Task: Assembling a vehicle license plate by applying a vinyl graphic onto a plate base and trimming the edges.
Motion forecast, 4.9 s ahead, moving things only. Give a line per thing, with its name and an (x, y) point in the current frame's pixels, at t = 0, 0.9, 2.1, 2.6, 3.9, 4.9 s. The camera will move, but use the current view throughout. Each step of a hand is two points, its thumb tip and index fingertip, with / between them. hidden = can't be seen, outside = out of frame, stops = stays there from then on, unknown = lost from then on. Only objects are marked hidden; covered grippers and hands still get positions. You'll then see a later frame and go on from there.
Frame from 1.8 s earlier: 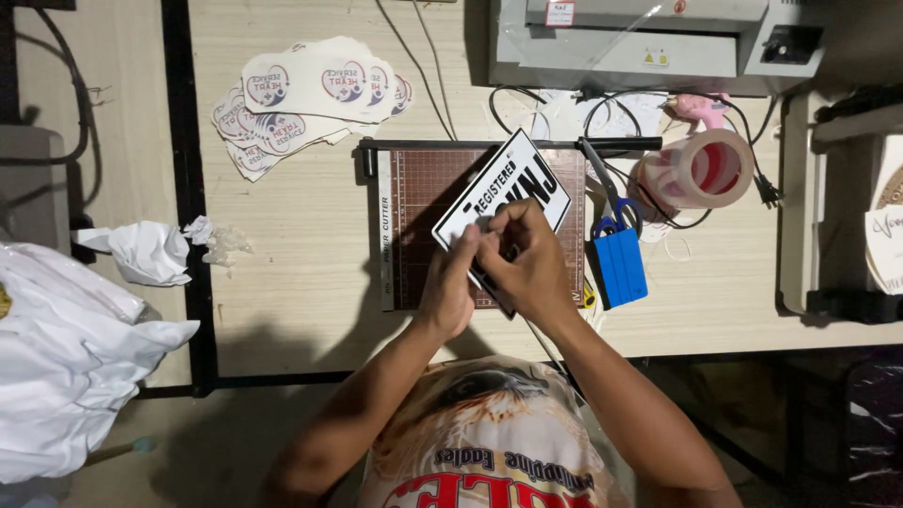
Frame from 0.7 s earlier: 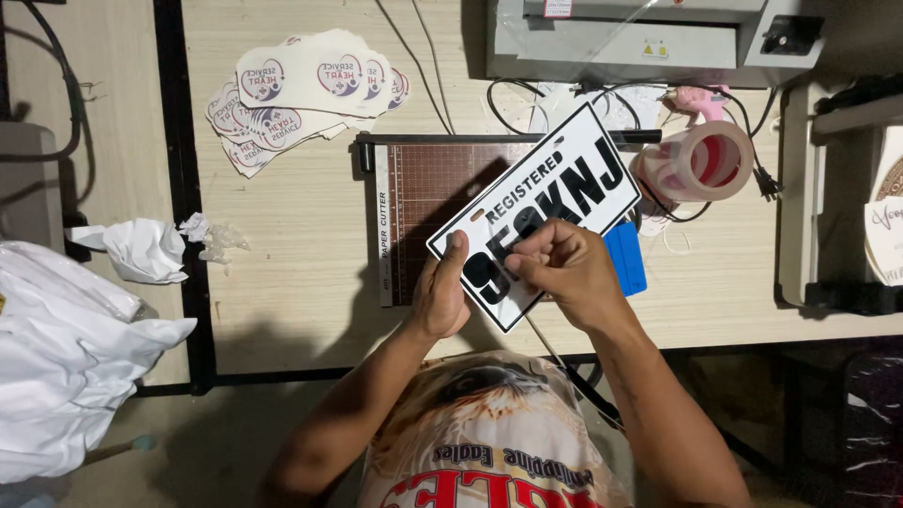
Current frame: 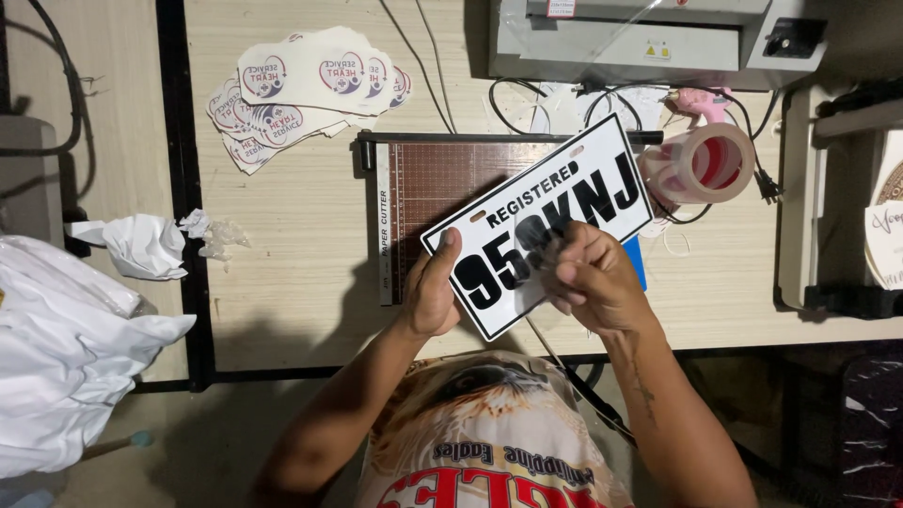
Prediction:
white license plate with black lettering: (536, 227) (479, 207) (479, 193) (477, 194) (480, 195) (486, 196)
clear transfer film: (540, 265) (499, 240) (512, 236) (538, 245) (648, 205) (711, 248)
left hand: (450, 231)/(490, 212) (422, 184)/(423, 182) (472, 193)/(476, 154) (471, 194)/(476, 154) (473, 194)/(479, 155) (495, 197)/(494, 165)
right hand: (562, 268)/(573, 262) (533, 212)/(531, 224) (527, 230)/(531, 257) (556, 232)/(556, 256) (708, 206)/(723, 236) (810, 274)/(728, 234)

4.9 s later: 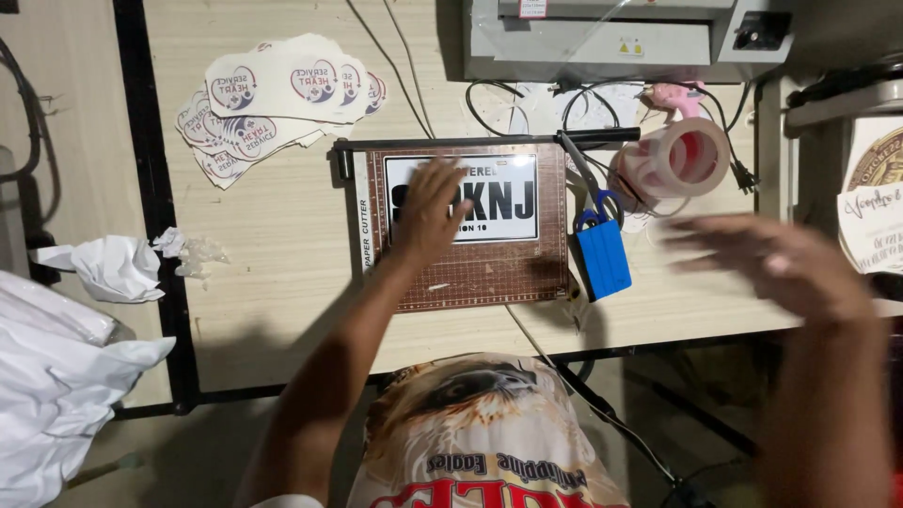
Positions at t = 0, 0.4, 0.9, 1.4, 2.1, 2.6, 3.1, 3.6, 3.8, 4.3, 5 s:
clear transfer film: (674, 237) (583, 281) (479, 286) (445, 294) (430, 289) (288, 293) (180, 295) (177, 281) stops
yellow and black utility knife: (574, 286) (574, 286) (574, 286) (574, 286) (574, 286) (574, 286) (574, 286) (591, 263) (589, 264) (604, 277) (623, 285)
blue squeegee: (602, 258) (602, 258) (602, 258) (602, 258) (602, 258) (602, 258) (602, 258) (602, 258) (602, 258) (602, 258) (656, 257)
left hand: (469, 200)/(467, 168) (466, 242)/(541, 258) (430, 255)/(490, 262) (404, 260)/(430, 274) (410, 248)/(436, 236) (141, 259)/(139, 265) (163, 283)/(130, 288) (453, 245)/(429, 208) (461, 245)/(429, 203) (462, 243)/(433, 202) (459, 246)/(437, 203)
right hand: (768, 257)/(692, 223) (644, 281)/(583, 259) (490, 278)/(493, 247) (480, 307)/(479, 294) (417, 277)/(415, 224) (481, 309)/(484, 256) (575, 261)/(579, 241) (581, 271)/(580, 250) (594, 275)/(592, 252) (589, 283)/(590, 262) (613, 301)/(604, 277)

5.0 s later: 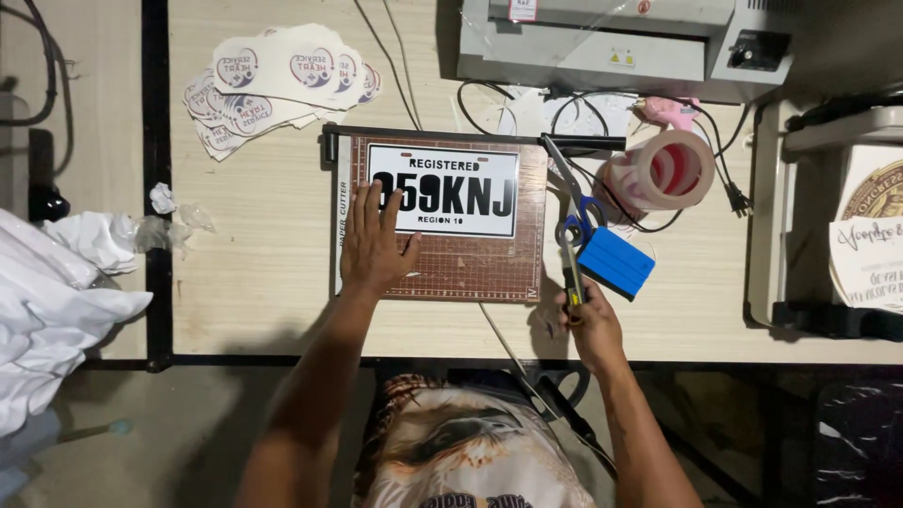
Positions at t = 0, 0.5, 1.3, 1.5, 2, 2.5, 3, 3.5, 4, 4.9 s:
white license plate with black lettering: (442, 190) (442, 190) (442, 190) (452, 190) (442, 217) (463, 211) (468, 219) (476, 222) stops
yellow and black utility knife: (573, 286) (525, 254) (542, 222) (533, 216) (534, 214) (488, 223) (423, 225) (411, 223) (406, 220) (402, 219)
blue squeegee: (615, 262) (587, 232) stops
left hand: (416, 234)/(394, 189) (414, 226)/(392, 182) (409, 225)/(392, 181) (400, 223)/(376, 185) (359, 180)/(376, 176) (360, 195)/(401, 191) (356, 187)/(405, 185) stops
right hand: (573, 305)/(568, 281) (526, 278)/(543, 244) (523, 226)/(530, 211) (518, 221)/(528, 205) (514, 217)/(516, 218) (493, 237)/(498, 190) (423, 265)/(388, 217) (417, 264)/(377, 210) (413, 262)/(377, 211) (405, 254)/(372, 211)

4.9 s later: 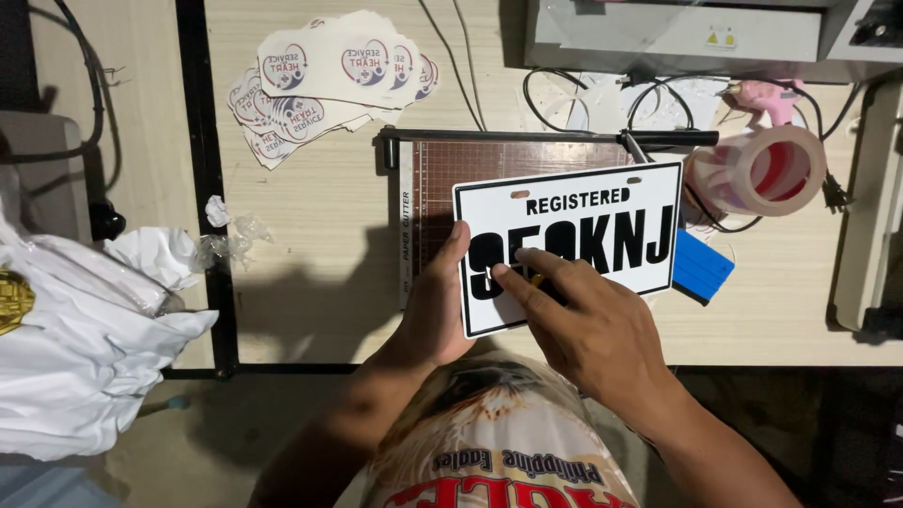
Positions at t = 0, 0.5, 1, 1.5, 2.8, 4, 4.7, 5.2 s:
white license plate with black lettering: (567, 248) (569, 251) (561, 245) (554, 245) (540, 238) stops
yellow and black utility knife: (547, 288) (545, 285) (541, 286) hidden hidden (591, 265) (589, 273) hidden
left hand: (460, 225)/(513, 220) (460, 225)/(511, 224) (457, 227)/(508, 219) (455, 229)/(509, 223) (467, 228)/(496, 227) (425, 219)/(475, 208) (425, 227)/(477, 220) (424, 227)/(477, 228)
right hand: (526, 308)/(499, 267) (530, 310)/(499, 262) (529, 309)/(496, 261) (529, 315)/(490, 255) (520, 299)/(498, 257) (565, 280)/(547, 241) (561, 290)/(541, 246) (561, 289)/(537, 245)

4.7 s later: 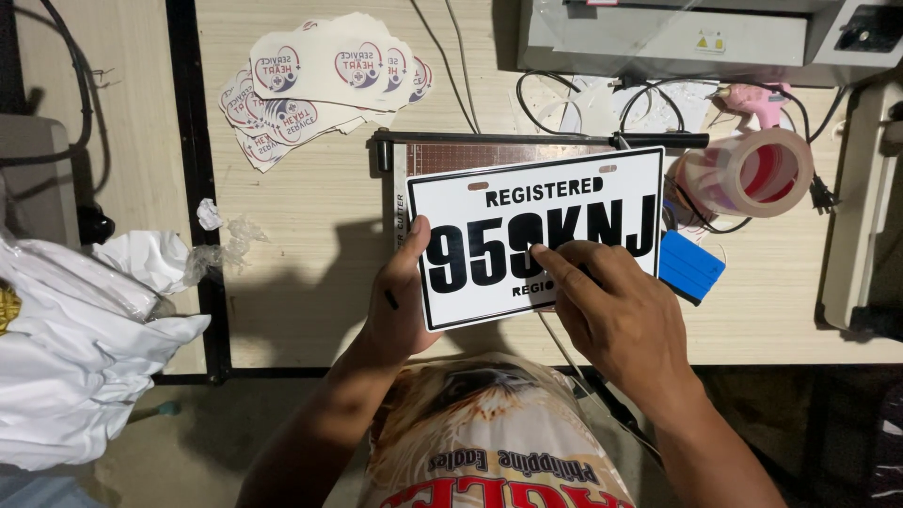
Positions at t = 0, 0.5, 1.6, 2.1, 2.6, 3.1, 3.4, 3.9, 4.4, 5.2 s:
yellow and black utility knife: (586, 274) hidden hidden hidden hidden (593, 275) (606, 297) (588, 269) (592, 276) (599, 268)
right hand: (557, 291)/(538, 247) (558, 290)/(534, 246) (553, 295)/(524, 238) (560, 285)/(543, 246) (558, 289)/(540, 252) (574, 287)/(576, 251) (634, 257)/(592, 244) (603, 272)/(560, 244) (597, 288)/(590, 215) (591, 284)/(592, 222)

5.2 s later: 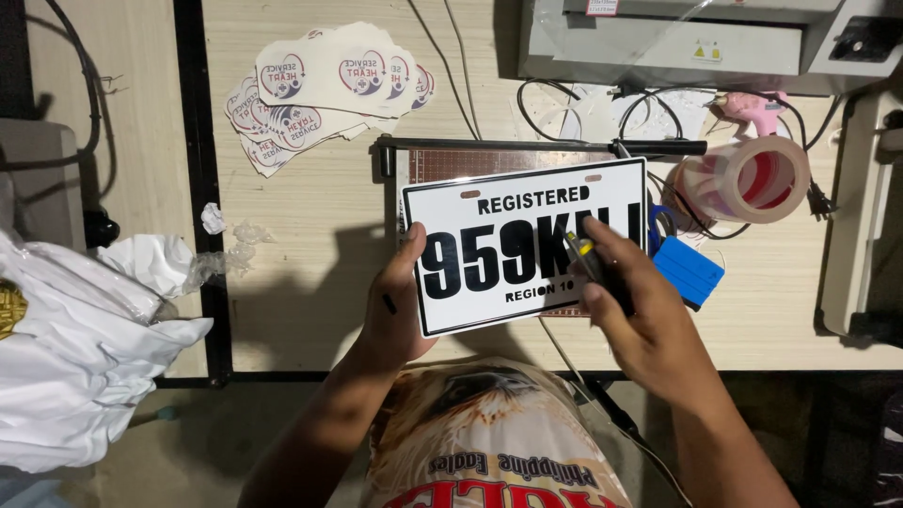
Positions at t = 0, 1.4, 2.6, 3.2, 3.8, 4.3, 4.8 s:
yellow and black utility knife: (600, 272) (576, 277) (566, 292) (574, 279) (571, 279) (542, 332) (493, 355)
left hand: (414, 231)/(468, 226) (422, 251)/(471, 245) (425, 246)/(475, 249) (425, 249)/(474, 243) (425, 275)/(455, 245) (446, 227)/(487, 219) (446, 237)/(473, 225)
right hand: (592, 288)/(593, 226) (554, 316)/(531, 251) (560, 303)/(546, 255) (552, 316)/(527, 252) (574, 292)/(545, 248) (538, 338)/(492, 291) (502, 366)/(456, 314)

